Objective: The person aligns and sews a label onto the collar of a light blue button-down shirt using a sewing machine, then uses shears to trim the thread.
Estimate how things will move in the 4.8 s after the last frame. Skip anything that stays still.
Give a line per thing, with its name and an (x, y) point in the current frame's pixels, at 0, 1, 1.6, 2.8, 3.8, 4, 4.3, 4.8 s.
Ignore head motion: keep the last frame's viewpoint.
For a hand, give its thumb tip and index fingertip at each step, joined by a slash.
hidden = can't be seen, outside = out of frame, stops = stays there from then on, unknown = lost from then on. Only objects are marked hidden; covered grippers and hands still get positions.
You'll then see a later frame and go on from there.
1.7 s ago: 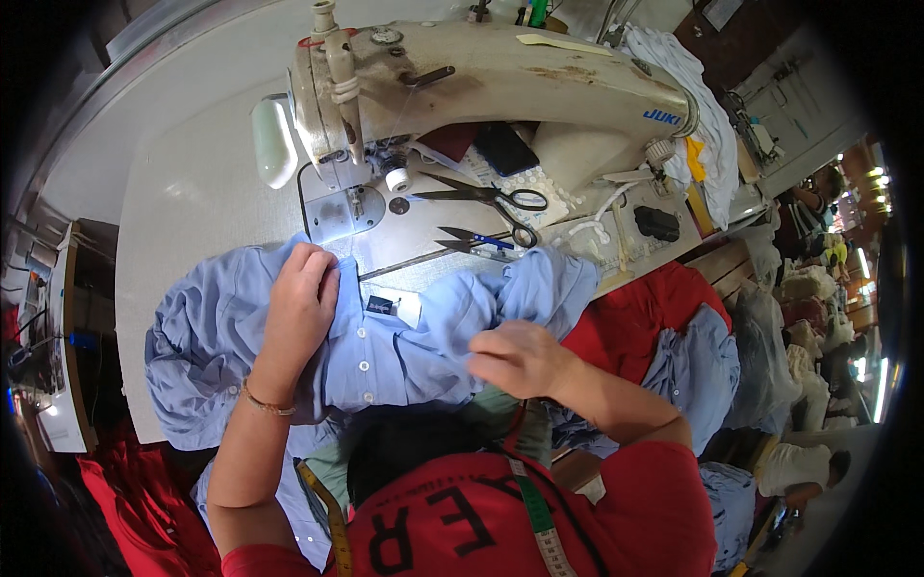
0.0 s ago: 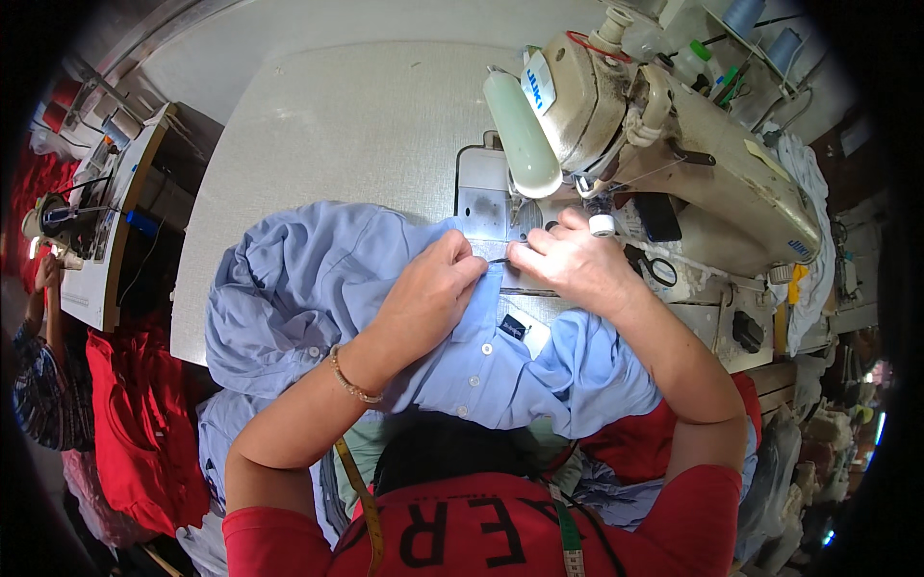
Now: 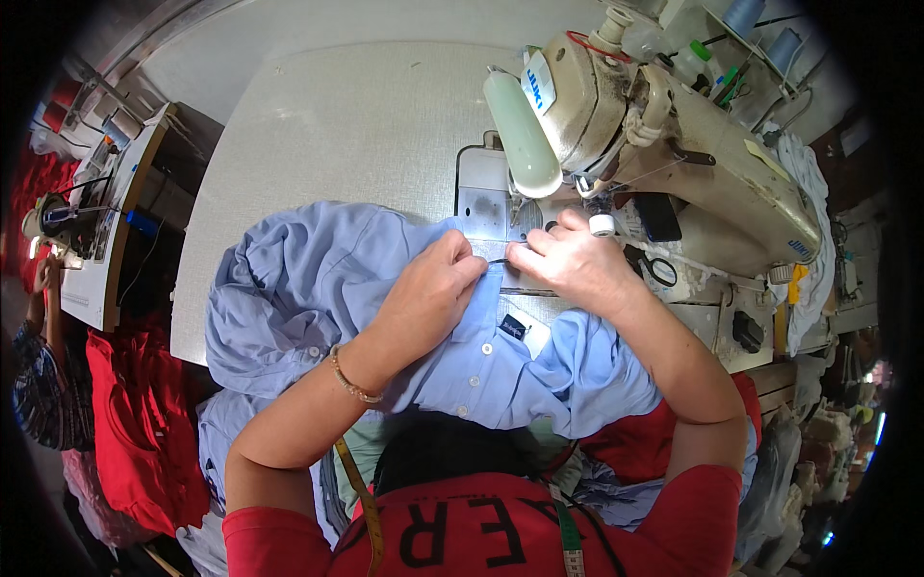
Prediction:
light blue button-down shirt: (411, 335) (400, 319) (405, 322) (390, 324) stops
blue-handled thread snips: hidden (546, 253) (526, 263) (521, 308) (515, 295) stops
left hand: (475, 281)/(479, 269) (487, 293)/(475, 283) (487, 299)/(482, 286) (464, 277)/(464, 270) (480, 273)/(488, 274) (474, 271)/(484, 270) (477, 273)/(489, 270) (482, 274)/(491, 271)
right hand: (533, 263)/(525, 257) (532, 263)/(544, 246) (500, 287)/(499, 240) (492, 295)/(496, 308) (491, 286)/(482, 292) (492, 292)/(483, 293) (491, 291)/(475, 284) (497, 279)/(498, 298)

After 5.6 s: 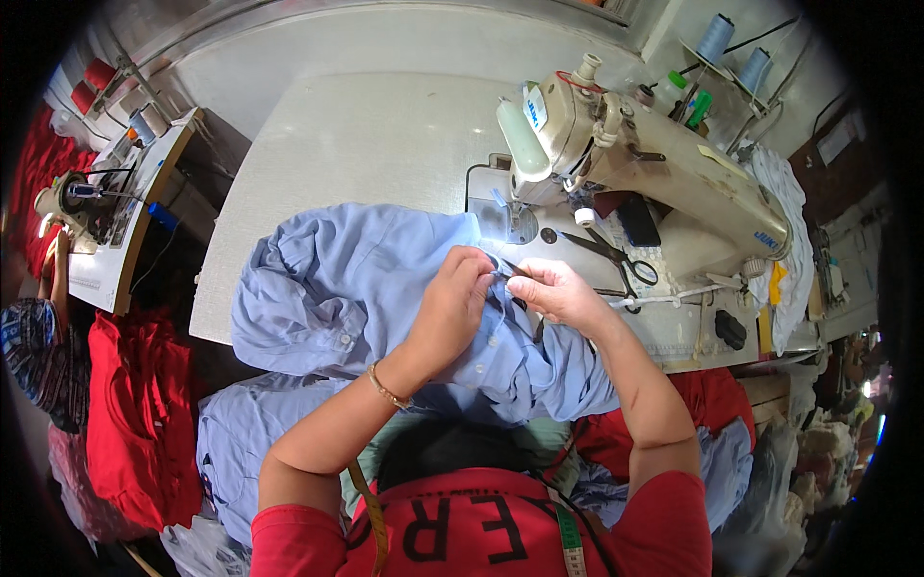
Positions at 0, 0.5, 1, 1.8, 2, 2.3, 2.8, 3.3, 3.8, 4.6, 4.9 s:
blue-handled thread snips: (523, 278) (534, 297) (536, 290) (579, 252) (584, 257) (590, 265) (601, 283) (597, 273) (544, 292) (532, 299) (531, 299)
left hand: (487, 277)/(488, 270) (494, 295)/(501, 282) (501, 309)/(508, 293) (498, 305)/(505, 299) (497, 297)/(497, 287) (484, 281)/(483, 277) (478, 274)/(481, 274) (481, 275)/(479, 279) (493, 282)/(483, 262) (496, 288)/(488, 264) (496, 289)/(489, 265)
right hand: (508, 282)/(515, 295) (520, 286)/(525, 311) (524, 302)/(536, 315) (556, 257)/(557, 274) (584, 266)/(586, 254) (592, 281)/(587, 260) (526, 322)/(528, 312) (589, 276)/(589, 254) (550, 290)/(534, 270) (519, 312)/(540, 303) (519, 311)/(541, 302)

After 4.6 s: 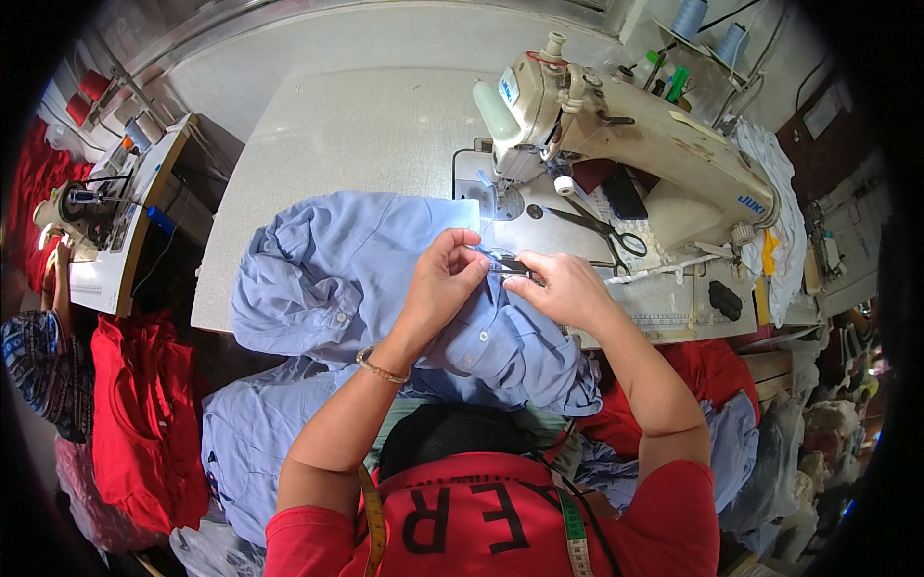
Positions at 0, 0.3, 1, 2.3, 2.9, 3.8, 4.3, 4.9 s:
blue-handled thread snips: (520, 268) (519, 269) (517, 271) (512, 280) (520, 271) (515, 268) (529, 261) (539, 259)
left hand: (486, 264)/(478, 242) (486, 265)/(478, 243) (486, 264)/(477, 241) (481, 260)/(470, 235) (486, 264)/(474, 237) (486, 267)/(477, 237) (493, 278)/(485, 237) (498, 282)/(486, 225)
right hand: (510, 285)/(531, 277) (510, 284)/(531, 276) (511, 284)/(530, 274) (498, 294)/(502, 274) (507, 288)/(514, 264) (511, 281)/(517, 268) (507, 282)/(505, 258) (508, 283)/(508, 250)

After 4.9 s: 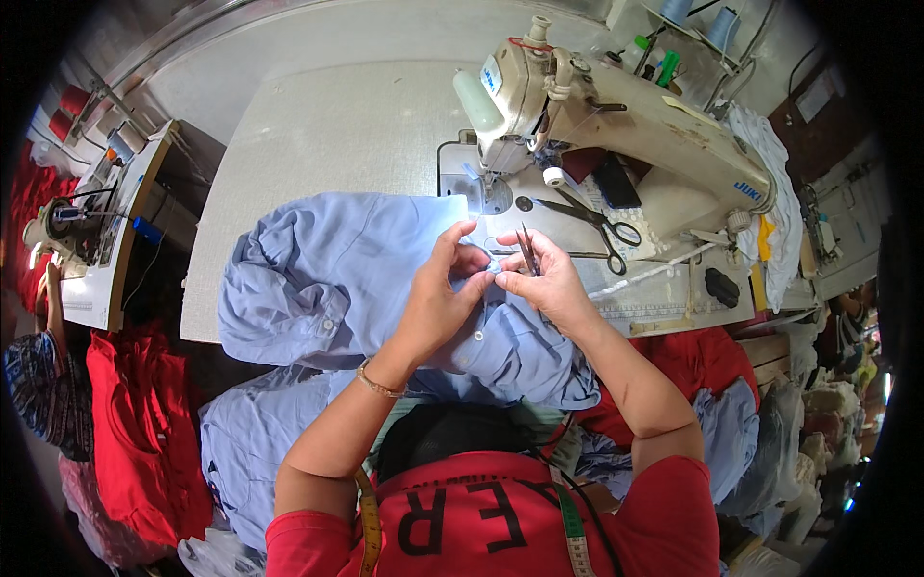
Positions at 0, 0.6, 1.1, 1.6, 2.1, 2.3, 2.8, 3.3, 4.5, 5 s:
light blue button-down shirt: (394, 297) (392, 295) (391, 295) (393, 295) (388, 302) (391, 303) (390, 305) (389, 308) (350, 256) (306, 158)
blue-handled thread snips: (530, 255) (528, 270) (521, 271) (544, 257) (569, 219) (580, 232) stops
left hand: (488, 279)/(473, 221) (486, 282)/(468, 221) (487, 281)/(468, 219) (488, 280)/(467, 221) (435, 238)/(411, 207) (422, 233)/(398, 204) (475, 290)/(471, 270) (445, 268)/(450, 257) (268, 260)/(227, 215) (342, 91)/(367, 46)
right hand: (498, 280)/(497, 246) (512, 288)/(514, 271) (511, 285)/(512, 272) (525, 251)/(525, 245) (560, 248)/(560, 226) (504, 308)/(505, 287) (516, 272)/(512, 260) (497, 312)/(472, 277) (314, 43)/(308, 67) (426, 247)/(415, 240)

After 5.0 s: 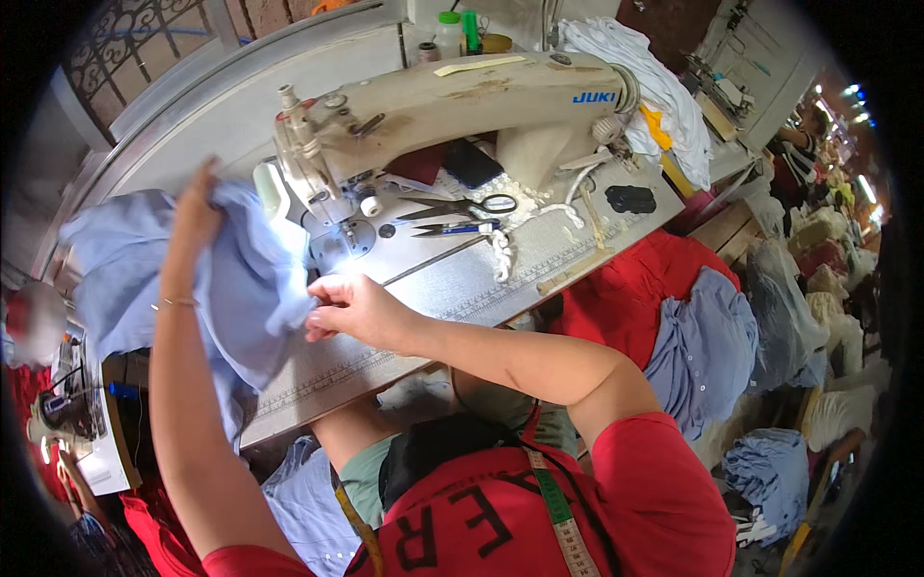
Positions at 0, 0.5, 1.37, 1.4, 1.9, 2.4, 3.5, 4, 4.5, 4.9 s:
light blue button-down shirt: (202, 281) (252, 293) (250, 302) (250, 302) (249, 300) (251, 302) (251, 297) (252, 279) (245, 271) (246, 269)
left hand: (214, 205)/(215, 158) (368, 330)/(350, 306) (355, 338)/(351, 327) (355, 339)/(351, 327) (359, 349)/(348, 327) (358, 354)/(352, 336) (362, 341)/(353, 340) (367, 301)/(363, 290) (360, 292)/(361, 281) (357, 289)/(359, 280)
right hand: (311, 314)/(303, 310) (378, 308)/(370, 295) (375, 337)/(366, 326) (374, 338)/(365, 326) (386, 355)/(367, 334) (374, 335)/(352, 322) (383, 330)/(371, 319) (382, 294)/(370, 285) (393, 253)/(387, 246) (371, 250)/(382, 238)

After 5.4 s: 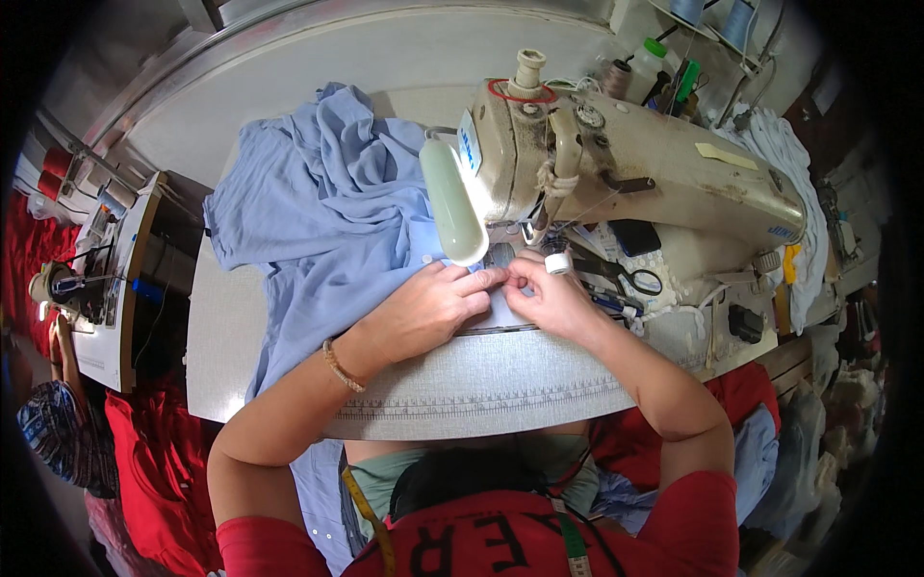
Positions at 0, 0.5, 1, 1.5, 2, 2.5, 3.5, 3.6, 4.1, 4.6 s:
left hand: (471, 316)/(471, 310) (462, 325)/(469, 310) (458, 335)/(466, 314) (467, 317)/(472, 309) (470, 310)/(473, 301) (469, 322)/(474, 311) (461, 342)/(475, 317) (460, 342)/(473, 317) (459, 340)/(474, 319) (464, 307)/(476, 293)
right hand: (508, 291)/(514, 290) (533, 252)/(533, 236) (509, 325)/(494, 312) (513, 323)/(500, 309) (493, 309)/(494, 302) (494, 310)/(499, 305) (515, 333)/(502, 319) (515, 335)/(501, 320) (515, 335)/(501, 319) (513, 316)/(494, 298)

